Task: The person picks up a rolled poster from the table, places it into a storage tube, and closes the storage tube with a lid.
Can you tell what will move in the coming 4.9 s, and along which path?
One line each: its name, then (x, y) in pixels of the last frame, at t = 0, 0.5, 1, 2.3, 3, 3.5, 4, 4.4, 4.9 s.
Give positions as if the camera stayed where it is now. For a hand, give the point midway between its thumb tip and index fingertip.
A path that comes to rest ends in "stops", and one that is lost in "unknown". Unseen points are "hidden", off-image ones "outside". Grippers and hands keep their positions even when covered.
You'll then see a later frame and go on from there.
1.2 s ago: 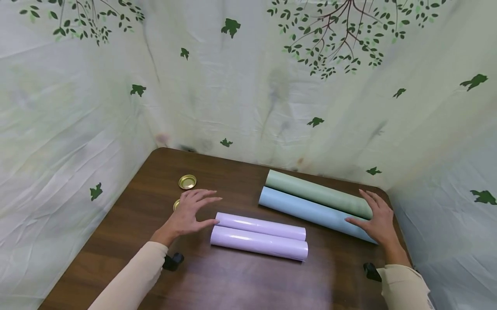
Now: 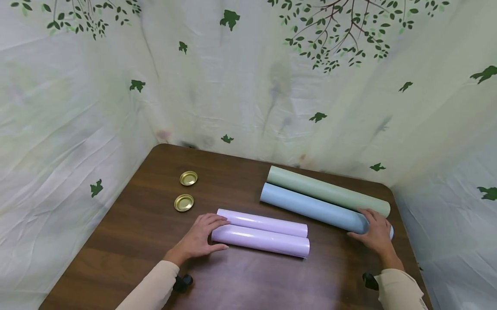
rolled lavender poster: (260, 240) (260, 240) (260, 240) (261, 245) (260, 248) (260, 247) (252, 238) (241, 229) (229, 219)
left hand: (222, 235) (222, 237) (222, 237) (223, 240) (221, 242) (220, 242) (212, 236) (203, 229) (191, 222)

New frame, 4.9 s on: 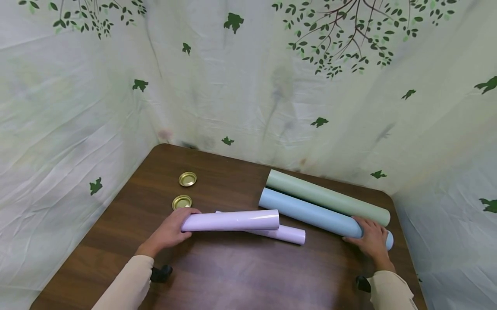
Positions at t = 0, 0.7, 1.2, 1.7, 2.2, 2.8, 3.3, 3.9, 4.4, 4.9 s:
rolled lavender poster: (228, 221) (212, 206) (204, 200) (203, 195) (206, 195) (206, 195) (214, 197) (221, 195) (223, 196) (225, 197)
light blue storage tube: (324, 218) (326, 215) (328, 212) (328, 210) (328, 210) (328, 210) (325, 210) (320, 210) (318, 210) (315, 210)
left hand: (189, 223) (173, 210) (166, 204) (165, 198) (167, 196) (167, 194) (175, 194) (188, 193) (197, 194) (208, 196)
right hand: (341, 227) (343, 224) (348, 220) (350, 216) (349, 216) (349, 216) (346, 215) (342, 214) (340, 214) (337, 214)

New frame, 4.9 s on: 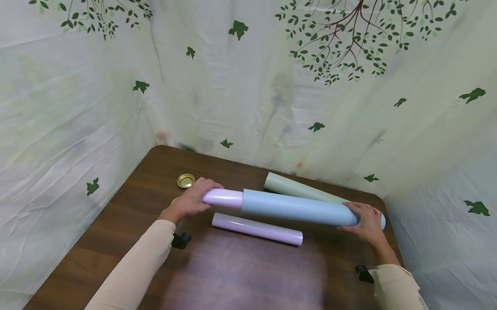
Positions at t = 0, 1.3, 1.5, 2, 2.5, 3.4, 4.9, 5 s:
rolled lavender poster: (226, 198) (229, 201) (229, 201) (230, 201) (228, 202) (229, 198) (236, 196) (236, 196)
left hand: (209, 197) (222, 200) (225, 201) (227, 203) (226, 202) (215, 196) (228, 195) (229, 195)

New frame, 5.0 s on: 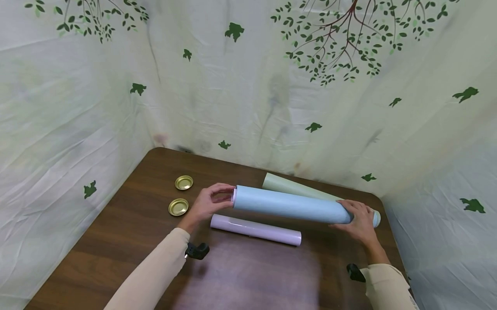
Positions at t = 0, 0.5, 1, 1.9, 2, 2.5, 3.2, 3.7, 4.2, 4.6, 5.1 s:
round gold lid: (179, 208) (179, 208) (179, 208) (179, 208) (179, 208) (179, 208) (179, 208) (179, 208) (181, 207) (181, 206) (188, 202)
left hand: (227, 196) (227, 196) (227, 196) (224, 194) (221, 193) (198, 189) (178, 198) (179, 206) (178, 206) (178, 205) (186, 200)

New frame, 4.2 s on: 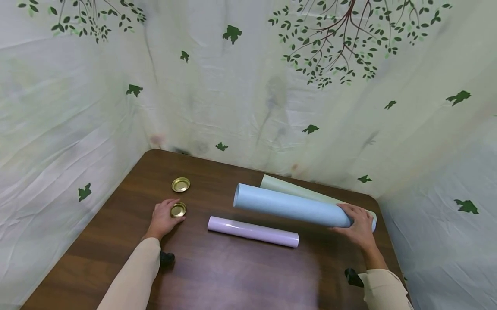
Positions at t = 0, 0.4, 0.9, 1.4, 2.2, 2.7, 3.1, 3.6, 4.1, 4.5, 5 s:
round gold lid: (178, 209) (178, 209) (186, 204) (200, 202) (217, 200) (224, 198) (229, 197) stops
left hand: (175, 208) (175, 208) (183, 202) (196, 202) (212, 201) (219, 198) (224, 198) stops

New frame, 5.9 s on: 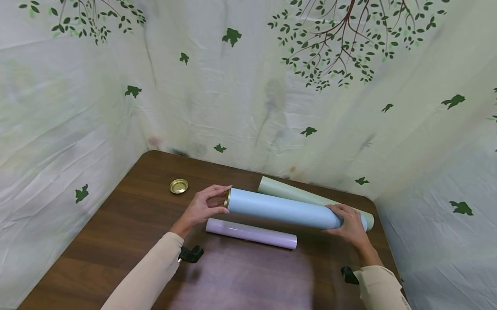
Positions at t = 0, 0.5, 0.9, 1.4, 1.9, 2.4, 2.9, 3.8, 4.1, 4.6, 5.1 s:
light blue storage tube: (297, 212) (297, 212) (297, 211) (297, 211) (299, 213) (299, 213) (299, 213) (295, 212) (293, 212) (290, 213) (286, 216)
left hand: (223, 199) (221, 199) (221, 199) (221, 200) (222, 200) (223, 200) (225, 199) (223, 197) (225, 198) (234, 201) (233, 204)
right hand: (318, 219) (316, 218) (317, 217) (316, 217) (318, 218) (318, 220) (320, 220) (314, 219) (311, 219) (306, 219) (302, 222)

